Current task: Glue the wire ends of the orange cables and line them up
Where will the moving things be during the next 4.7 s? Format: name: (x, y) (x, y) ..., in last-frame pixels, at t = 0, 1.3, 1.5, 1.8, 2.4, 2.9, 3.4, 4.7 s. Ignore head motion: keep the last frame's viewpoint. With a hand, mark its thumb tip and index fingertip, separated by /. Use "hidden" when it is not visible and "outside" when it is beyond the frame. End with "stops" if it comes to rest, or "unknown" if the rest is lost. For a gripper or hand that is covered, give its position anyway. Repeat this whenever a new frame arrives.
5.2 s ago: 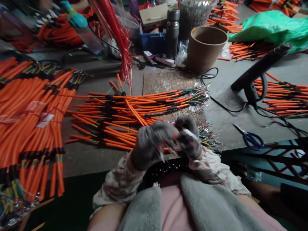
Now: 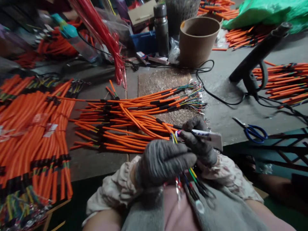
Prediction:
white glue tube: (205, 137) hidden hidden (220, 139) (212, 126) (207, 127) (211, 128) (179, 129)
orange branched cable: hidden hidden hidden hidden hidden (144, 106) (130, 102) (115, 120)
left hand: (183, 165)/(192, 159) (173, 132)/(173, 132) (184, 136)/(185, 135) (175, 128)/(178, 124) (171, 131)/(175, 131) (180, 105)/(179, 104) (170, 77)/(168, 89) (119, 164)/(127, 142)

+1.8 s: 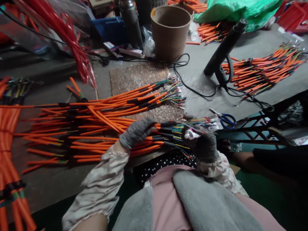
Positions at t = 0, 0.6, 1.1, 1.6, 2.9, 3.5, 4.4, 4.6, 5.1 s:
white glue tube: (197, 133) (190, 121) (187, 122) (190, 122) (154, 131) (133, 151) (166, 126) (168, 124) (165, 129)
orange branched cable: hidden hidden (119, 107) (96, 105) (60, 134) (77, 132) (103, 130) (106, 128) (105, 129)
left hand: (156, 127)/(160, 122) (154, 131)/(158, 129) (160, 102)/(159, 101) (142, 72)/(143, 86) (73, 192)/(84, 159) (94, 168)/(89, 126) (160, 158)/(168, 152) (163, 159)/(170, 154) (158, 159)/(168, 151)
right hand: (194, 126)/(190, 129) (181, 120)/(180, 119) (178, 118)/(178, 117) (180, 119)/(178, 120) (130, 129)/(127, 126) (117, 144)/(117, 148) (148, 129)/(156, 127) (148, 128)/(157, 125) (150, 135)/(155, 130)

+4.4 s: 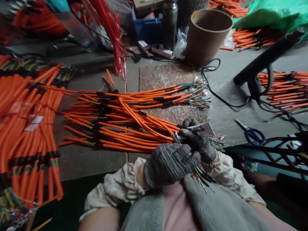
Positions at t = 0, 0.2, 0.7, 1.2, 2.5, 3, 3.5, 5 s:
white glue tube: (198, 130) (201, 128) (195, 132) (218, 134) (234, 131) (209, 158) hidden (220, 173)
left hand: (191, 161)/(198, 156) (192, 162)/(198, 158) (187, 161)/(198, 155) (144, 116)/(147, 114) (188, 129)/(190, 125) (190, 128)/(191, 123) (180, 112)/(184, 109) (181, 164)/(178, 147)
right hand: (180, 129)/(186, 129) (181, 128)/(187, 127) (180, 136)/(182, 131) (203, 129)/(201, 124) (223, 123)/(219, 115) (192, 151)/(193, 144) unknown

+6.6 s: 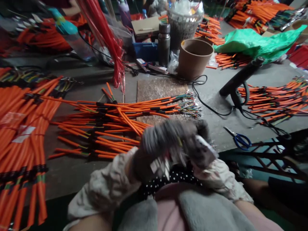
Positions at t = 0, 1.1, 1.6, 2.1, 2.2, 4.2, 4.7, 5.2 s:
white glue tube: (202, 148) hidden (213, 135) (219, 127) (220, 125) (212, 140) (226, 140) (220, 135)
orange branched cable: (132, 125) (135, 121) (137, 120) (142, 119) (143, 117) hidden hidden hidden
orange branched cable: hidden hidden hidden hidden hidden hidden (138, 112) (136, 102)

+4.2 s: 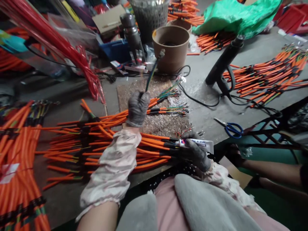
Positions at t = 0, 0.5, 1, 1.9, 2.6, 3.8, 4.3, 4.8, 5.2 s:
white glue tube: (197, 145) (202, 156) (199, 147) (143, 116) (155, 127) (147, 153) (142, 166) (170, 143) (170, 142)
orange branched cable: hidden (117, 128) (103, 128) (88, 137) (102, 141) hidden (81, 147) (109, 144) (115, 145)
right hand: (188, 141)/(184, 139) (179, 143)/(175, 147) (179, 138)/(176, 142) (125, 118)/(135, 124) (146, 127)/(143, 122) (125, 156)/(134, 153) (133, 155)/(130, 161) (150, 146)/(157, 143) (154, 149)/(161, 145)

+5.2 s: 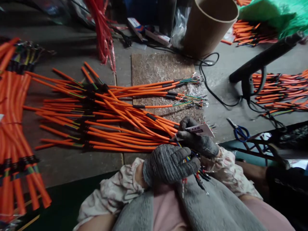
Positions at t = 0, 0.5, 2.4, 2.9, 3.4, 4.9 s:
white glue tube: (196, 131) (212, 144) (176, 149) (147, 126) (148, 146) (179, 118)
orange branched cable: hidden hidden (121, 108) (105, 113) (84, 121) (121, 117)
left hand: (192, 165)/(197, 164) (154, 120)/(156, 114) (140, 114)/(147, 113) unknown
right hand: (179, 133)/(183, 131) (197, 142)/(192, 136) (162, 130)/(163, 129) (118, 131)/(130, 129) (116, 147)/(130, 141) (156, 125)/(166, 122)

